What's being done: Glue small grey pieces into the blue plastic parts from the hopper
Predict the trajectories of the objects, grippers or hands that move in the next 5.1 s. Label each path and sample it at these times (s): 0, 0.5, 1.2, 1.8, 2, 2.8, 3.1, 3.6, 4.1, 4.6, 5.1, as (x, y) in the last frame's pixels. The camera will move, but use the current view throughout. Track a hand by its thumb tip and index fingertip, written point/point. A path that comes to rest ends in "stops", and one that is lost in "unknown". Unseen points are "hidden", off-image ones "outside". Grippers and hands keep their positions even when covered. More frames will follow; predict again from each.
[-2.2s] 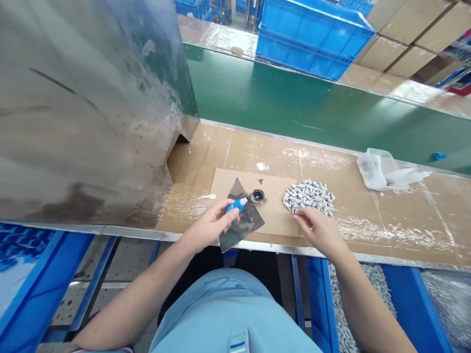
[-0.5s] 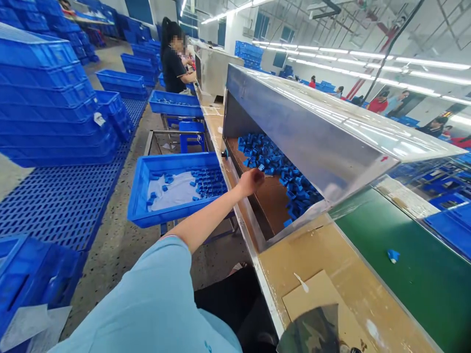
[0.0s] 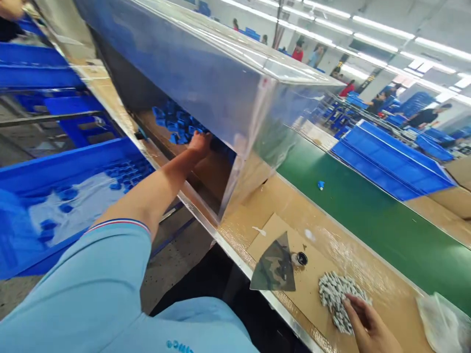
blue plastic part: hidden (174, 247) (283, 266) (276, 262) (270, 257) (275, 265) stops
small grey piece: hidden (329, 278) (312, 276) (314, 276) (315, 276) (314, 268) (313, 266) (309, 258) (307, 259) (310, 260) (313, 259)
right hand: (342, 303)/(343, 301) (329, 282)/(331, 280) (313, 280)/(315, 278) (316, 278)/(318, 277) (316, 276)/(319, 277) (317, 270)/(317, 269) (314, 271)/(315, 267) (316, 264)/(307, 258) (312, 261)/(307, 260) (315, 262)/(309, 260) (318, 261)/(313, 259)

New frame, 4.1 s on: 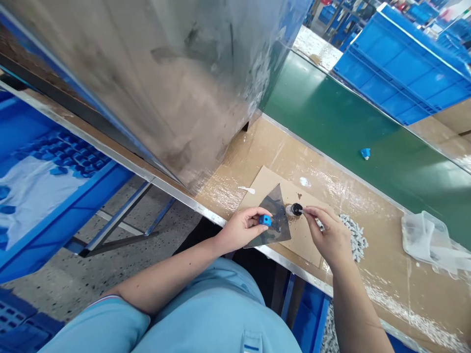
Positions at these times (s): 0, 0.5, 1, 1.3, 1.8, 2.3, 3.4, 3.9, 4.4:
blue plastic part: (265, 221) (263, 221) (264, 219) (265, 221) (270, 226) (271, 229) (258, 261) (254, 268) (251, 261)
small grey piece: (302, 211) (305, 211) (308, 210) (305, 214) (290, 228) (286, 233) (283, 268) (280, 274) (277, 269)
left hand: (268, 228)/(270, 217) (268, 228)/(273, 219) (270, 229)/(275, 219) (271, 230)/(276, 220) (274, 233)/(279, 225) (276, 235)/(283, 229) (274, 272)/(269, 264) (273, 282)/(267, 274) (270, 271)/(264, 270)
right hand: (307, 213)/(301, 211) (311, 212)/(304, 211) (314, 211)/(308, 210) (310, 214)/(304, 214) (298, 230)/(296, 227) (293, 237)/(287, 236) (286, 275)/(289, 289) (283, 280)/(280, 293) (278, 275)/(278, 287)

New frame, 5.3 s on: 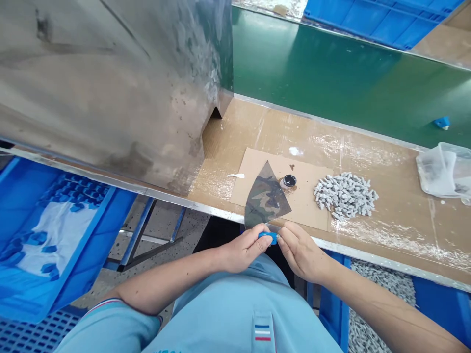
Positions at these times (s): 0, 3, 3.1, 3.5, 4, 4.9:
blue plastic part: (268, 237) (421, 103) stops
translucent glue squeeze bottle: hidden outside outside outside (329, 187) (325, 179)
right hand: (278, 240)/(281, 252) outside outside outside (337, 190)/(329, 184) (323, 177)/(322, 173)

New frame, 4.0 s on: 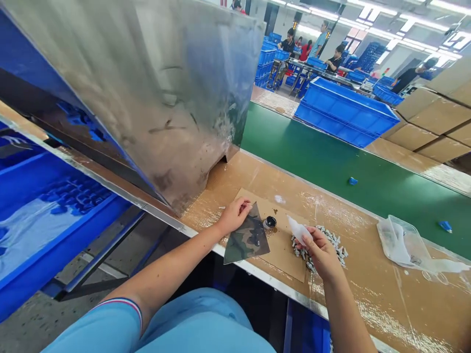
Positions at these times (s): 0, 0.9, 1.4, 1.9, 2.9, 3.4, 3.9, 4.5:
translucent glue squeeze bottle: (300, 231) (297, 223) (294, 223) (293, 219) (296, 226) (353, 211) (347, 213) (347, 213)
right hand: (304, 234)/(301, 230) (292, 220)/(294, 218) (289, 220)/(289, 219) (287, 217)/(288, 216) (298, 228)/(296, 225) (340, 203)/(343, 207) (343, 214)/(344, 215) (296, 251)/(296, 254)

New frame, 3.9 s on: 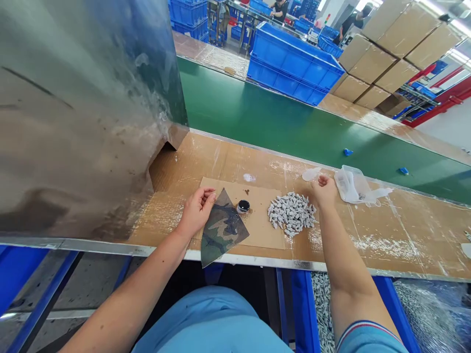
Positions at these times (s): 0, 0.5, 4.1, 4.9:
left hand: (214, 195)/(215, 192) (215, 197)/(215, 194) outside (212, 261)/(208, 239)
right hand: (309, 178)/(309, 178) (273, 227)/(273, 229) (264, 227)/(268, 217) (254, 229)/(256, 221)

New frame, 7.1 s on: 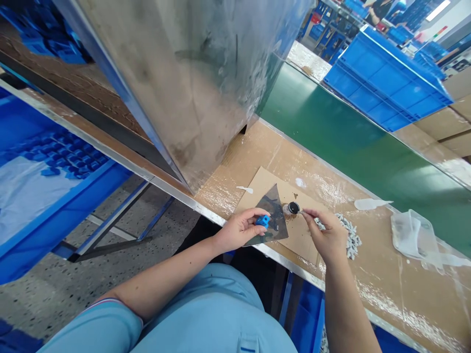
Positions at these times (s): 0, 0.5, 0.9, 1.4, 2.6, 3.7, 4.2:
blue plastic part: (262, 221) (265, 230) (266, 232) (266, 246) (263, 277) (262, 269) (268, 262)
small grey piece: (301, 212) (277, 233) (275, 235) (276, 248) (271, 280) hidden hidden
left hand: (268, 230)/(269, 219) (270, 239)/(271, 229) (268, 238)/(272, 231) (269, 251)/(275, 248) (266, 287)/(260, 280) (265, 276)/(259, 274) (271, 272)/(268, 265)
right hand: (306, 213)/(301, 213) (283, 236)/(280, 235) (281, 238)/(275, 237) (281, 252)/(279, 254) (272, 284)/(275, 301) (271, 271)/(272, 288) (278, 269)/(272, 278)

